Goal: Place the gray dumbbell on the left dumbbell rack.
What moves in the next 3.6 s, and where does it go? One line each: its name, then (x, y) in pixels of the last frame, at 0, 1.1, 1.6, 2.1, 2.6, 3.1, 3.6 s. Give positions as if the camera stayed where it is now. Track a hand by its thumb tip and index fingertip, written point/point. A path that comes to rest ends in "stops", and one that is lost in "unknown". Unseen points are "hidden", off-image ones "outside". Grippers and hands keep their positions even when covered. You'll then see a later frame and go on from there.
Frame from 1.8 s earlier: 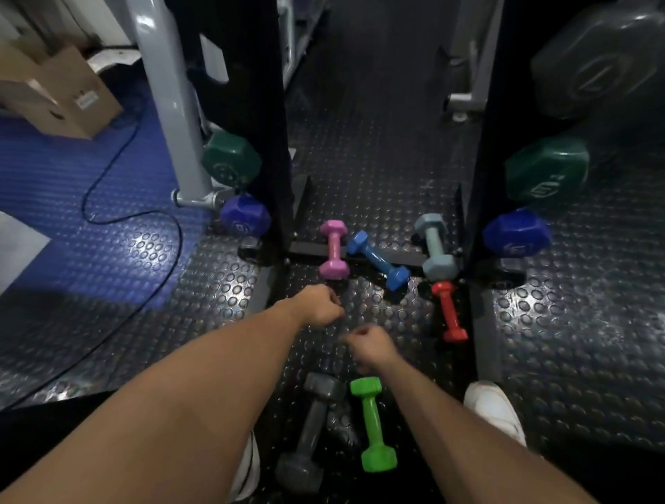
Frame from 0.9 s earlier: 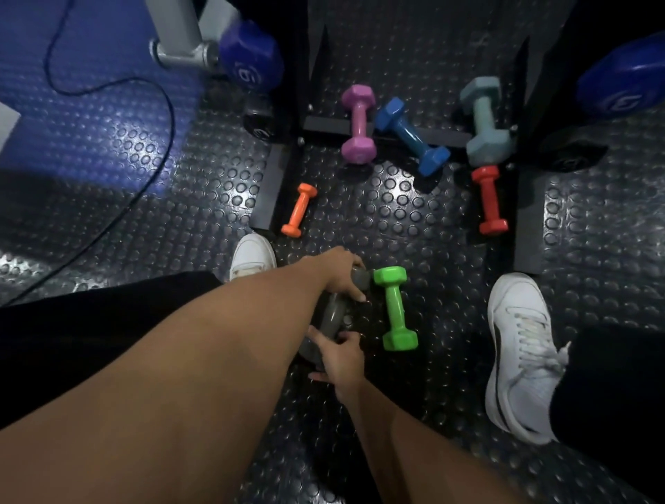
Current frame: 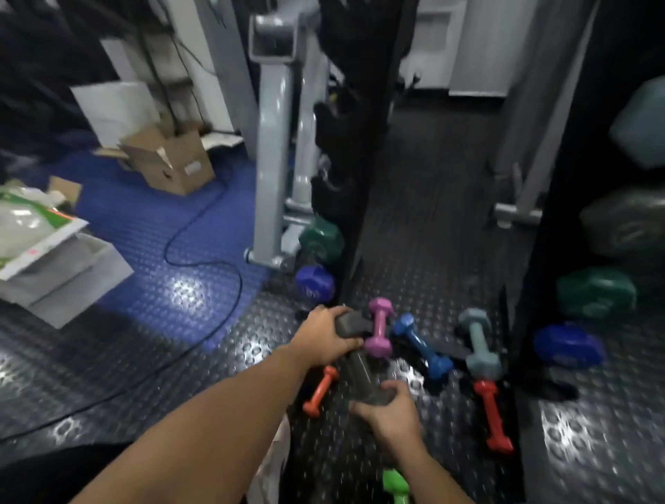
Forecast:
gray dumbbell: (361, 366) (310, 151) (330, 175) (324, 183) (325, 185) (325, 185) (339, 183)
left hand: (365, 345)/(354, 316) (312, 105)/(307, 127) (336, 133)/(348, 137) (341, 141)/(345, 154) (329, 133)/(343, 143) (319, 149)/(327, 168) (326, 156)/(325, 167)
right hand: (346, 409)/(377, 395) (287, 163)/(332, 173) (311, 160)/(353, 180) (305, 158)/(343, 188) (318, 160)/(336, 193) (332, 168)/(345, 193) (341, 184)/(349, 197)

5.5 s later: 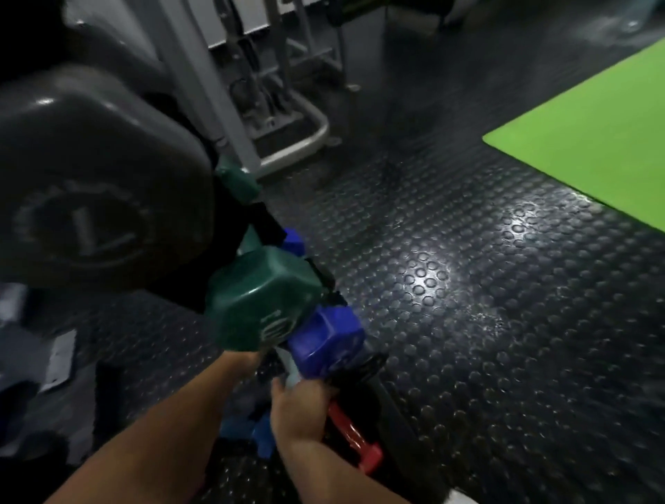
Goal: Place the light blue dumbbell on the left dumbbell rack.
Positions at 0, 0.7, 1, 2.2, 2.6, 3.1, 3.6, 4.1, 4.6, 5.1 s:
light blue dumbbell: hidden (278, 364) (268, 364) outside hidden hidden outside outside outside hidden

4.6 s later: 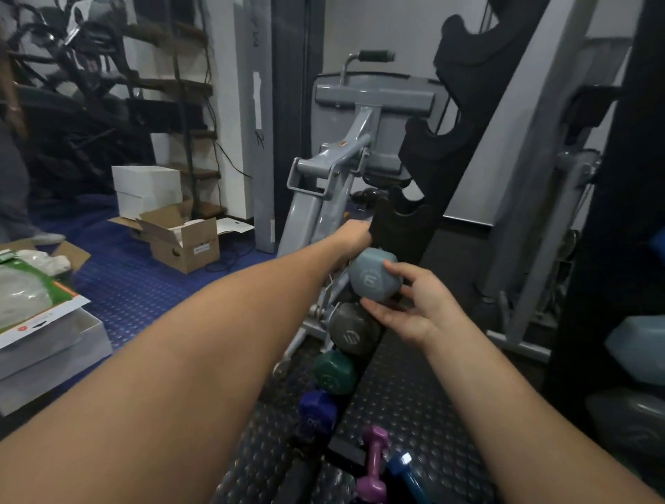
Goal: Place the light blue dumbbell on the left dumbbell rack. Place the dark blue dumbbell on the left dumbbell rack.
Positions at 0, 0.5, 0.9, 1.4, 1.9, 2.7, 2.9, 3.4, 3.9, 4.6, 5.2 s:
dark blue dumbbell: (412, 482) (412, 482) (412, 482) (412, 482) (412, 482) (420, 501) (417, 501) outside (439, 480) (471, 340) (382, 196)
left hand: (371, 237)/(375, 235) (367, 240)/(370, 245) (390, 247)/(387, 250) (450, 315)/(452, 286) (465, 375)/(468, 346) (426, 467)/(422, 450) (420, 471)/(402, 449) (415, 475)/(403, 453) (436, 445)/(429, 418) (463, 306)/(445, 264) (375, 149)/(369, 142)
right hand: (378, 268)/(377, 273) (394, 272)/(392, 283) (417, 290)/(407, 297) (482, 339)/(475, 341) (504, 397)/(501, 396) outside outside outside outside (502, 388)/(528, 365) (389, 219)/(422, 216)

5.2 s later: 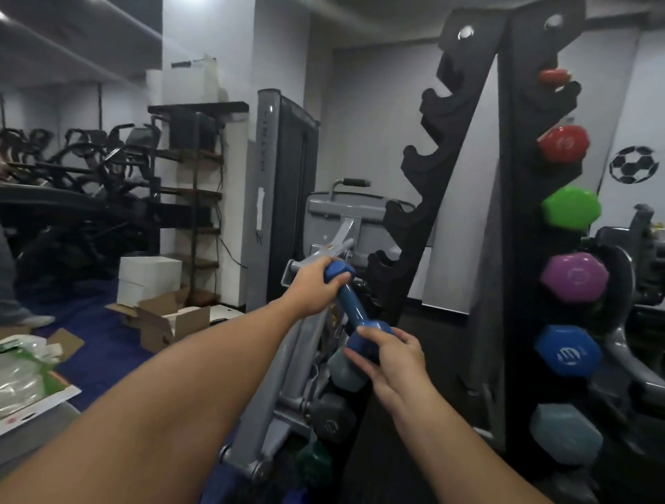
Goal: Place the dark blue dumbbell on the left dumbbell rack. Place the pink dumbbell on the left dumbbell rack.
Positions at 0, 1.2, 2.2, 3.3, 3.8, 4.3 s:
dark blue dumbbell: (352, 307) (367, 309) stops
left hand: (346, 275)/(343, 269) (360, 292)/(366, 292) (409, 360)/(399, 362) outside outside outside/(408, 499)
right hand: (354, 327)/(378, 323) (388, 309)/(386, 315) (414, 375)/(411, 376) outside outside outside

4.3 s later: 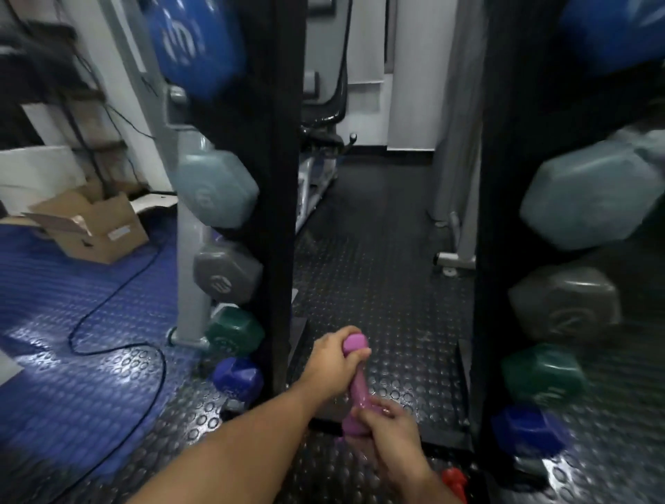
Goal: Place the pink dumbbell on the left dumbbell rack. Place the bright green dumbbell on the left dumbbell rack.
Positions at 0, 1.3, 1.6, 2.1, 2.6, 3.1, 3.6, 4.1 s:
pink dumbbell: (357, 386) outside outside outside outside outside outside outside
left hand: (369, 350)/(362, 335) outside outside outside outside outside outside (324, 415)/(333, 384)
right hand: (350, 420)/(358, 408) outside outside outside outside outside (155, 1)/outside (324, 397)/(335, 371)

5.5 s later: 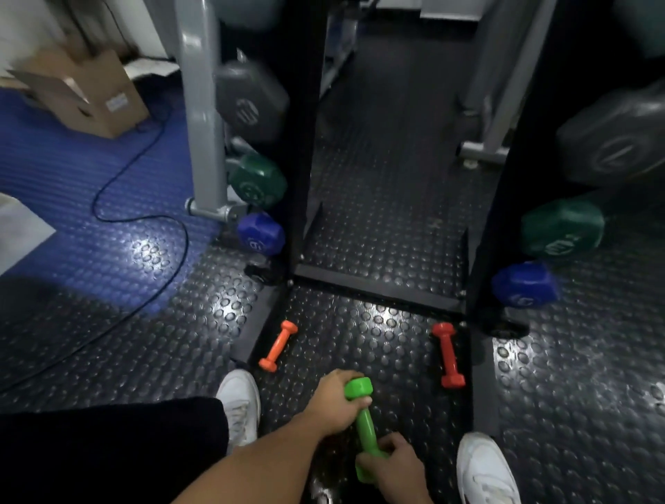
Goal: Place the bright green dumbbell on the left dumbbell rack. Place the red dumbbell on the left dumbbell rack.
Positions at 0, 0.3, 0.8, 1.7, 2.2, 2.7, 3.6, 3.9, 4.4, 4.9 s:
bright green dumbbell: (366, 428) (376, 353) hidden hidden hidden hidden hidden hidden hidden hidden
red dumbbell: (448, 355) (448, 355) (448, 355) (448, 355) (448, 355) (448, 355) (448, 355) (448, 355) (450, 350) (433, 312)
left hand: (370, 402)/(363, 377) (382, 319)/(374, 291) outside unknown
right hand: (357, 461)/(376, 456) (369, 378)/(387, 370) (332, 147)/(380, 112) unknown

